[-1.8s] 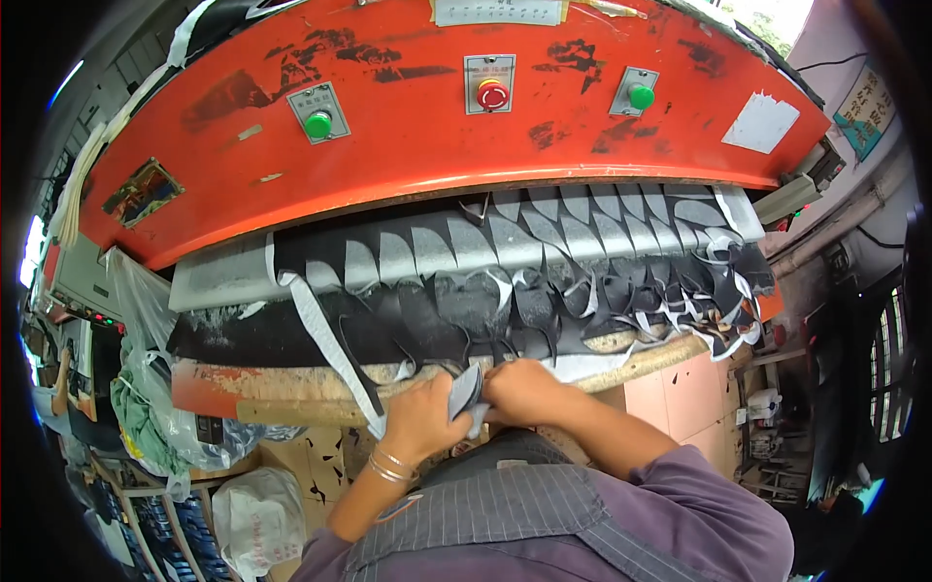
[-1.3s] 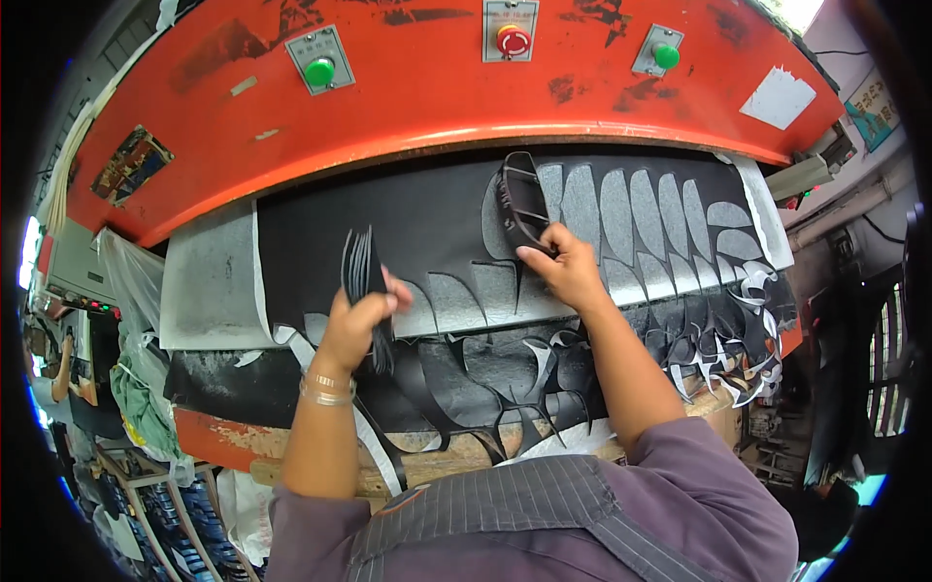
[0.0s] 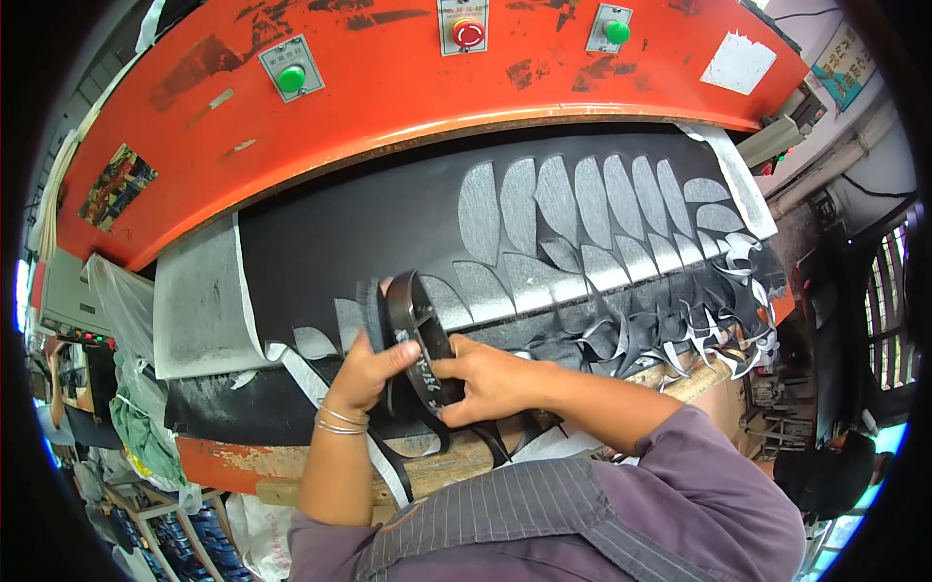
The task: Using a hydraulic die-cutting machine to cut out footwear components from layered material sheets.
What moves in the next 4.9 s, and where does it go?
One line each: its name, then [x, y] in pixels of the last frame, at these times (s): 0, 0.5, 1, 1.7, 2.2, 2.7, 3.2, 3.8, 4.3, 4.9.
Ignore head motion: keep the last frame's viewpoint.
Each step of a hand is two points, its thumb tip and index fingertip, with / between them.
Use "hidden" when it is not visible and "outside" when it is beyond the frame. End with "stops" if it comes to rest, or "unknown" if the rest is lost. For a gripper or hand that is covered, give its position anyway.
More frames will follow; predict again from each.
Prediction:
curved metal cutting die: [422, 342] [436, 187] [436, 203] hidden hidden [437, 215] [470, 194] [395, 214] [396, 247] [399, 235]
stack of cut black and grey pieces: [379, 332] [354, 282] [399, 262] [291, 168] [437, 448] [400, 437] [295, 338] [360, 279] [264, 235] [440, 464]
left hand: [414, 343]/[409, 310] [366, 265]/[364, 248] [423, 265]/[407, 225] [313, 191]/[272, 166] [443, 468]/[415, 436] [411, 465]/[402, 425] [274, 335]/[301, 298] [375, 275]/[377, 239] [309, 224]/[290, 213] [437, 485]/[415, 457]
right hand: [444, 412]/[423, 364] [429, 244]/[454, 213] [458, 268]/[464, 221] [698, 60]/[745, 71] [470, 459]/[467, 434] [465, 355]/[457, 287] [471, 243]/[490, 244] [420, 280]/[423, 262] [677, 106]/[685, 93] [472, 479]/[466, 444]

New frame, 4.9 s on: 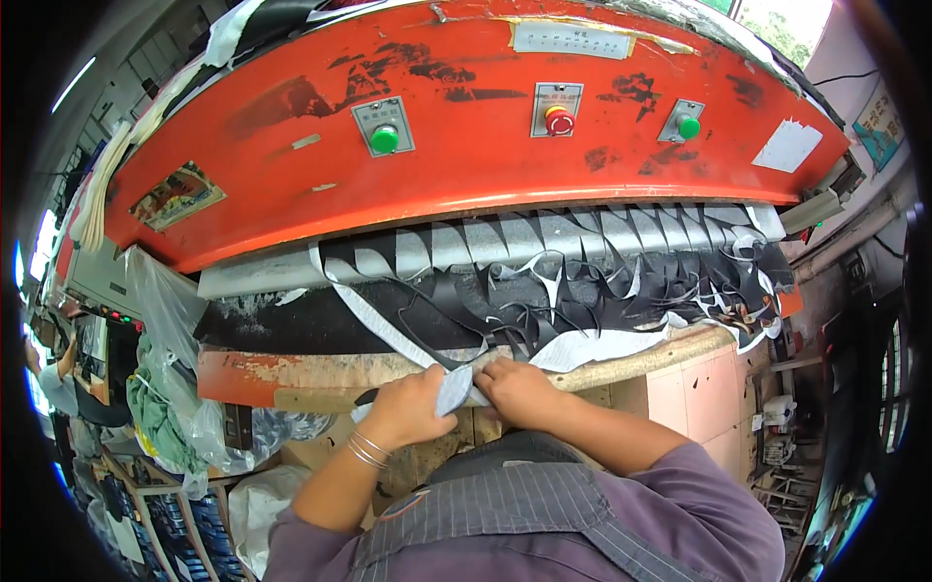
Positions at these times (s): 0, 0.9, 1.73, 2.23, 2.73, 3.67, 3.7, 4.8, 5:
curved metal cutting die: [458, 179] [462, 177] [422, 181] hidden hidden [394, 193] [393, 195] hidden hidden
stack of cut black and grey pieces: [454, 390] [346, 262] [387, 233] [417, 121] [406, 396] [359, 244] [361, 244] [454, 133] [393, 257]
left hand: [448, 411]/[433, 379] [349, 243]/[361, 236] [397, 220]/[401, 209] [423, 145]/[403, 107] [407, 417]/[388, 389] [364, 230]/[370, 224] [370, 228]/[375, 220] [457, 166]/[437, 126] [405, 269]/[385, 223]
right hand: [482, 417]/[482, 379] [474, 229]/[492, 227] [435, 238]/[440, 207] [708, 82]/[741, 102] [439, 428]/[445, 405] [420, 243]/[435, 233] [413, 247]/[427, 234] [705, 98]/[735, 115] [660, 158]/[698, 147]

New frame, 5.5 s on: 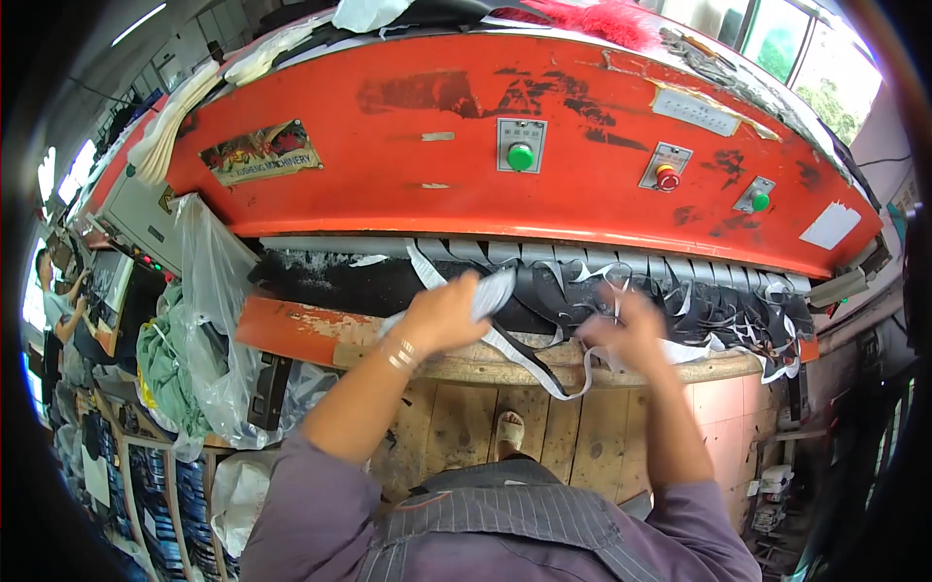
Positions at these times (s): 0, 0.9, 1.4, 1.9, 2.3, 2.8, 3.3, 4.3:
curved metal cutting die: hidden [503, 206] [468, 204] [465, 200] [467, 205] [470, 214] [474, 223] [439, 207]
stack of cut black and grey pieces: [486, 295] [434, 301] [426, 229] [436, 226] [544, 164] [505, 302] [464, 355] [422, 247]
left hand: [489, 320]/[473, 288] [413, 282]/[444, 271] [439, 227]/[442, 218] [450, 232]/[452, 217] [544, 189]/[525, 155] [494, 328]/[482, 292] [466, 380]/[445, 355] [427, 266]/[414, 233]
right hand: [601, 328]/[619, 289] [501, 249]/[516, 230] [472, 246]/[488, 233] [467, 252]/[478, 232] [749, 168]/[746, 174] [774, 214]/[781, 213] [471, 249]/[487, 228] [445, 257]/[455, 244]

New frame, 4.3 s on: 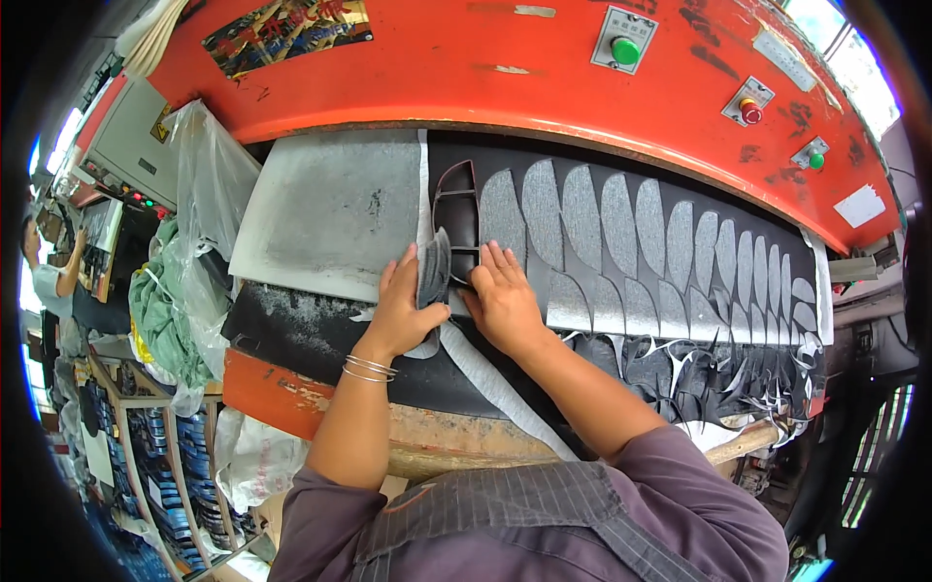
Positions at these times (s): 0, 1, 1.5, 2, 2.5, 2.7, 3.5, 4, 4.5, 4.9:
curved metal cutting die: [456, 221] [468, 247] [475, 260] [472, 234] [470, 239] [466, 247] hidden hidden [457, 194] [463, 316]
stack of cut black and grey pieces: [434, 279] [526, 439] [528, 453] [490, 385] [503, 401] [497, 376] [607, 370] [508, 431] [446, 406] [407, 323]
left hand: [444, 311]/[421, 255] [521, 464]/[507, 429] [520, 476]/[506, 444] [491, 421]/[473, 385] [499, 432]/[487, 391] [510, 418]/[498, 375] [586, 402]/[577, 361] [506, 453]/[485, 428] [462, 434]/[455, 404] [417, 310]/[425, 287]
right hand: [466, 292]/[479, 276] [643, 303]/[654, 278] [480, 296]/[496, 251] [488, 296]/[496, 280] [481, 295]/[493, 283] [495, 305]/[509, 262] [870, 304]/[869, 300] [551, 307]/[568, 258] [440, 229]/[480, 198] [467, 361]/[470, 287]

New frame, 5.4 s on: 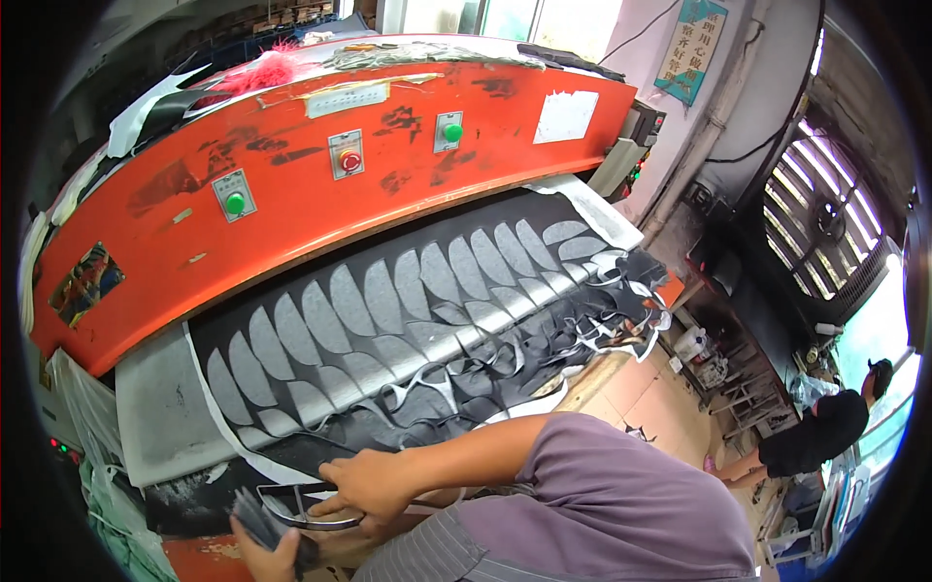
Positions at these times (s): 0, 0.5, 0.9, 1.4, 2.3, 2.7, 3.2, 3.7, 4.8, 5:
stack of cut black and grey pieces: [271, 533] outside outside hidden hidden hidden hidden hidden hidden hidden
black layered material sheet: [415, 320] [415, 320] [415, 320] [415, 320] [430, 312] [445, 321] [451, 322] [459, 303] [463, 303] [452, 331]
left hand: [282, 526]/[252, 501] outside outside outside [271, 454]/[267, 465] [328, 494]/[317, 501] [338, 461]/[323, 446] [352, 356]/[319, 367] [357, 472]/[339, 470] [377, 498]/[362, 497]
right hand: [377, 527]/[322, 509] [549, 267]/[533, 248] [331, 360]/[316, 358] [488, 226]/[485, 222] [598, 266]/[588, 250] [641, 286]/[641, 287] [666, 280]/[668, 270] [550, 332]/[543, 301] [578, 319]/[570, 296] [547, 385]/[527, 369]

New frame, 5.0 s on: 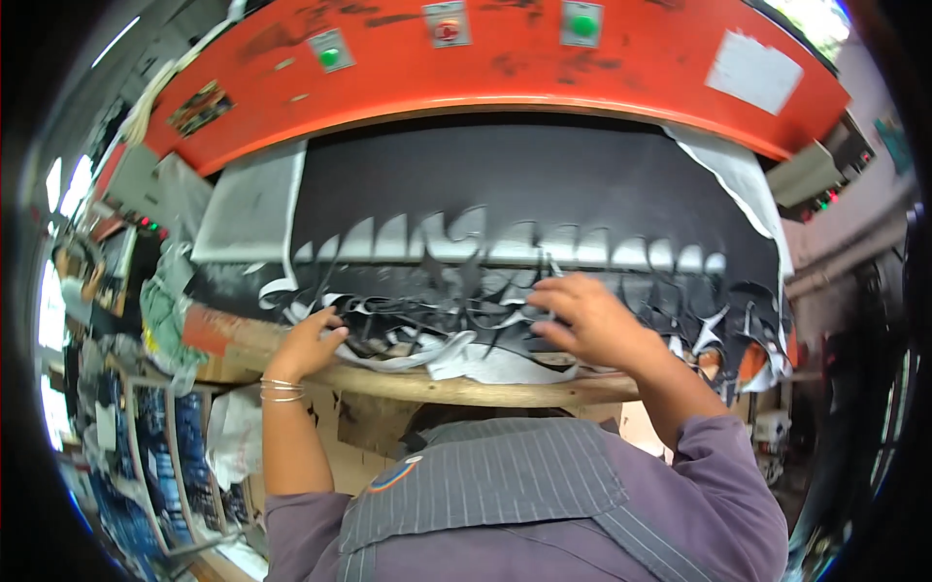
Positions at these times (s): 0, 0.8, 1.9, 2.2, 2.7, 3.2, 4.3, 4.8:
curved metal cutting die: hidden hidden [298, 222] [297, 227] [302, 239] [302, 239] [302, 239] [352, 203]
black layered material sheet: [510, 226] [457, 212] [484, 216] stops
left hand: [342, 327]/[336, 320] [315, 323]/[319, 310] [338, 374]/[346, 357] [337, 372]/[343, 353] [378, 276]/[388, 264] [412, 167]/[411, 186] [336, 362]/[336, 365] [336, 310]/[326, 276]
right hand: [541, 330]/[535, 300] [367, 314]/[373, 301] [343, 271]/[344, 227] [340, 274]/[343, 232] [524, 210]/[533, 168] [797, 134]/[805, 153] [298, 244]/[314, 213] [333, 227]/[357, 200]

